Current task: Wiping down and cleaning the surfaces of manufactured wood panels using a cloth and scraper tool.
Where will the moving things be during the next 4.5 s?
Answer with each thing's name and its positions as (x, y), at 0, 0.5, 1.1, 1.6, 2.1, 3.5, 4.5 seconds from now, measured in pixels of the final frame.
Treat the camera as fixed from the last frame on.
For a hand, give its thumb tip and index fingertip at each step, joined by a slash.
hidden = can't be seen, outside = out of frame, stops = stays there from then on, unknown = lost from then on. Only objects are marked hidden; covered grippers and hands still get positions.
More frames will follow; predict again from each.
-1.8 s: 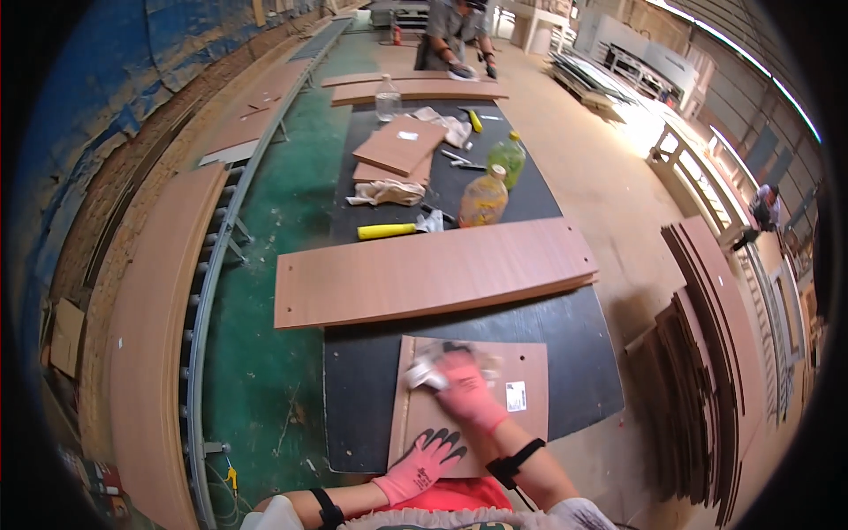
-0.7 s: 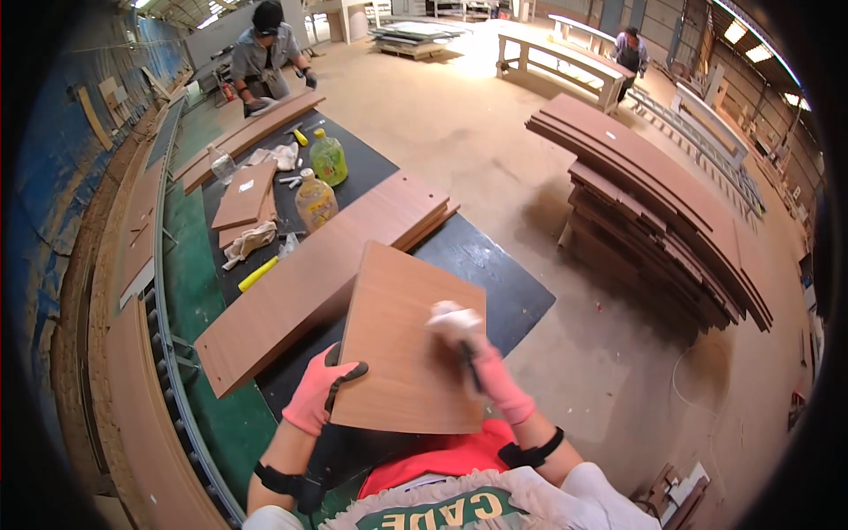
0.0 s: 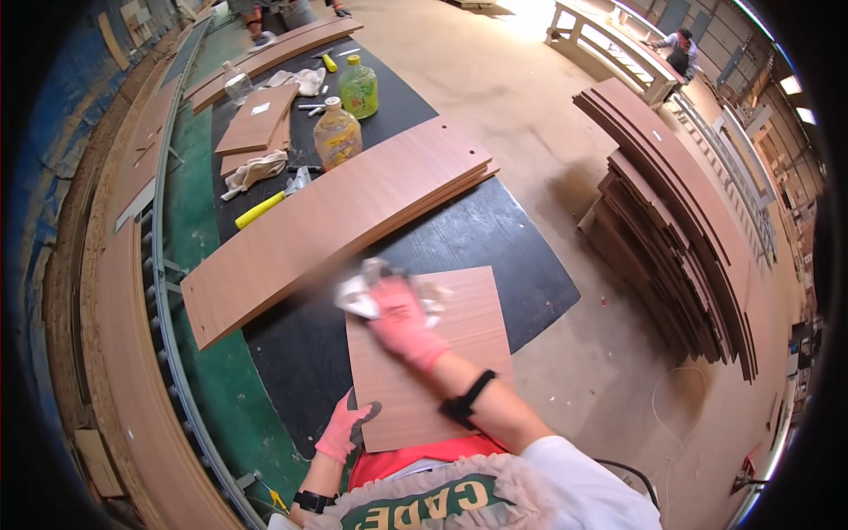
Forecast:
small square wood panel: (431, 360) (420, 360) (421, 348) (429, 352) (444, 340) (475, 391) (653, 384)
white wiping cloth: (378, 291) (464, 257) (383, 416) (389, 435) (585, 370) (377, 443) (629, 458)
left hand: (374, 407)/(373, 384) (367, 397)/(376, 385) (327, 377)/(368, 370) (362, 365)/(389, 372) (386, 375)/(404, 371) (383, 436)/(403, 408) (640, 414)/(647, 395)
right hand: (373, 311)/(373, 286) (444, 285)/(448, 260) (406, 430)/(378, 412) (402, 473)/(374, 452) (583, 381)/(572, 378) (394, 466)/(372, 445) (634, 452)/(623, 450)

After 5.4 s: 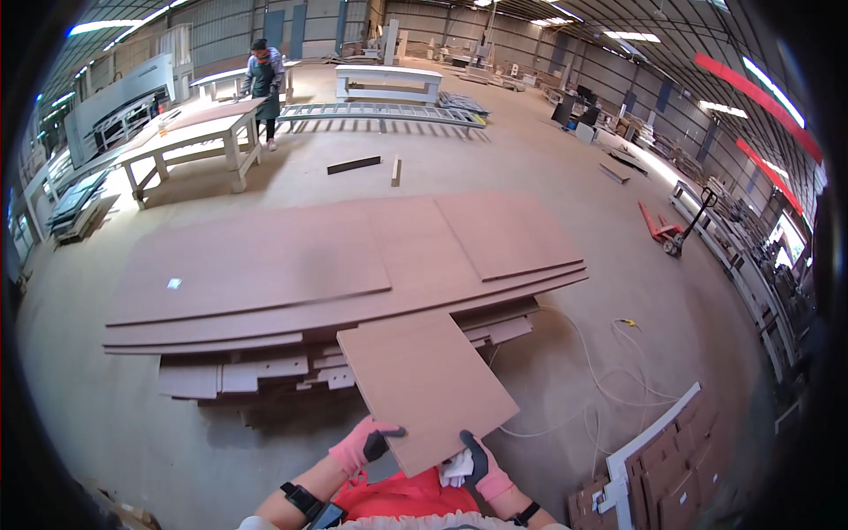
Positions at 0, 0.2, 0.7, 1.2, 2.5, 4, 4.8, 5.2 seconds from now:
small square wood panel: (424, 387) (432, 313) (430, 265) (424, 258) hidden hidden hidden hidden
white wiping cloth: (456, 468) (456, 386) (437, 328) (440, 317) (374, 459) hidden hidden hidden
left hand: (398, 426)/(408, 417) (409, 337)/(415, 336) (366, 276)/(363, 279) (327, 289)/(314, 278) (407, 477)/(385, 473) unknown
right hand: (465, 432)/(449, 436) (462, 355)/(452, 358) (437, 298)/(434, 302) (436, 293)/(435, 301) (380, 456)/(374, 463) unknown

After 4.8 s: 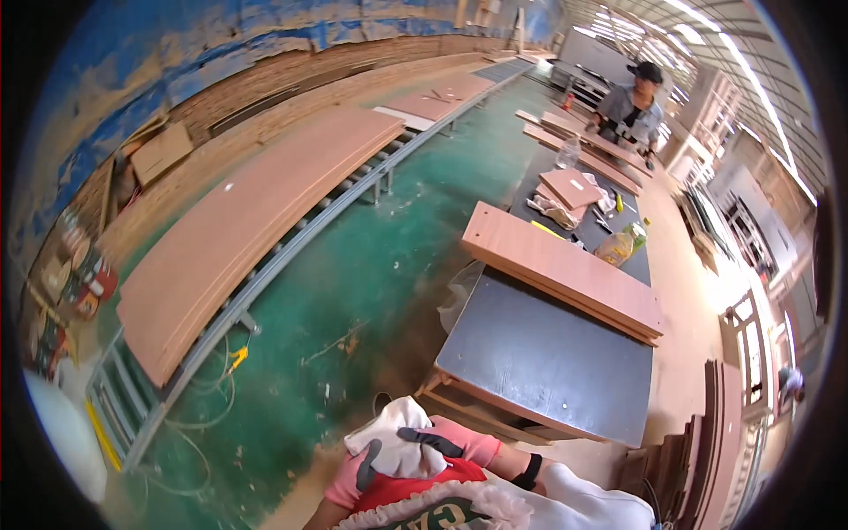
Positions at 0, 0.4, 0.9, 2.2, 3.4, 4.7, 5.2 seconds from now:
white wiping cloth: (398, 439) (314, 330) (254, 222) (242, 210) stops
yellow-handled metal scraper: (556, 235) (556, 235) (556, 235) (556, 235) (193, 272) (171, 333) (171, 332)
left hand: (373, 442)/(381, 433) (287, 315)/(302, 310) (231, 215)/(244, 213) (293, 270)/(291, 273) (188, 302)/(190, 304) (175, 346)/(177, 349) (176, 346)/(177, 349)
right hand: (402, 429)/(397, 438) (406, 302)/(400, 297) (410, 247)/(409, 248) (574, 253)/(574, 258) (206, 270)/(196, 273) (178, 327)/(174, 336) (179, 326)/(174, 335)

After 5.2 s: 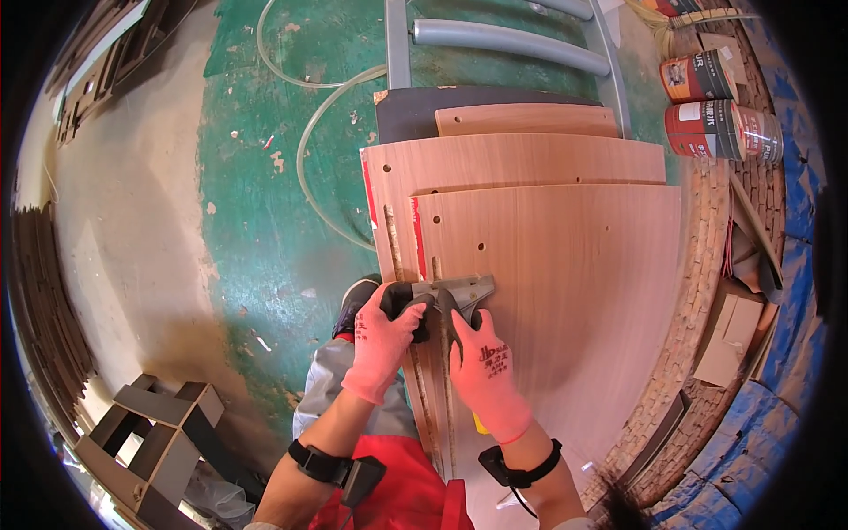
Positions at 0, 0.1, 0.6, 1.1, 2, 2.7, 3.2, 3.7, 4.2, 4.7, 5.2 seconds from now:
yellow-handled metal scraper: (461, 322) (462, 323) (458, 320) (458, 318) (478, 325) (479, 324) (453, 320) (458, 312) (462, 315) (461, 309) (458, 302)
left hand: (421, 302)/(417, 292) (423, 303)/(419, 292) (421, 302)/(417, 296) (420, 301)/(415, 305) (416, 290)/(416, 274) (398, 274)/(393, 262) (406, 315)/(398, 286) (418, 304)/(413, 289) (421, 302)/(414, 291) (421, 298)/(416, 291) (415, 301)/(402, 276)
right hand: (455, 346)/(455, 311) (457, 346)/(456, 312) (454, 348)/(450, 312) (452, 340)/(453, 309) (470, 347)/(484, 317) (469, 346)/(483, 317) (449, 349)/(447, 318) (451, 342)/(448, 306) stops

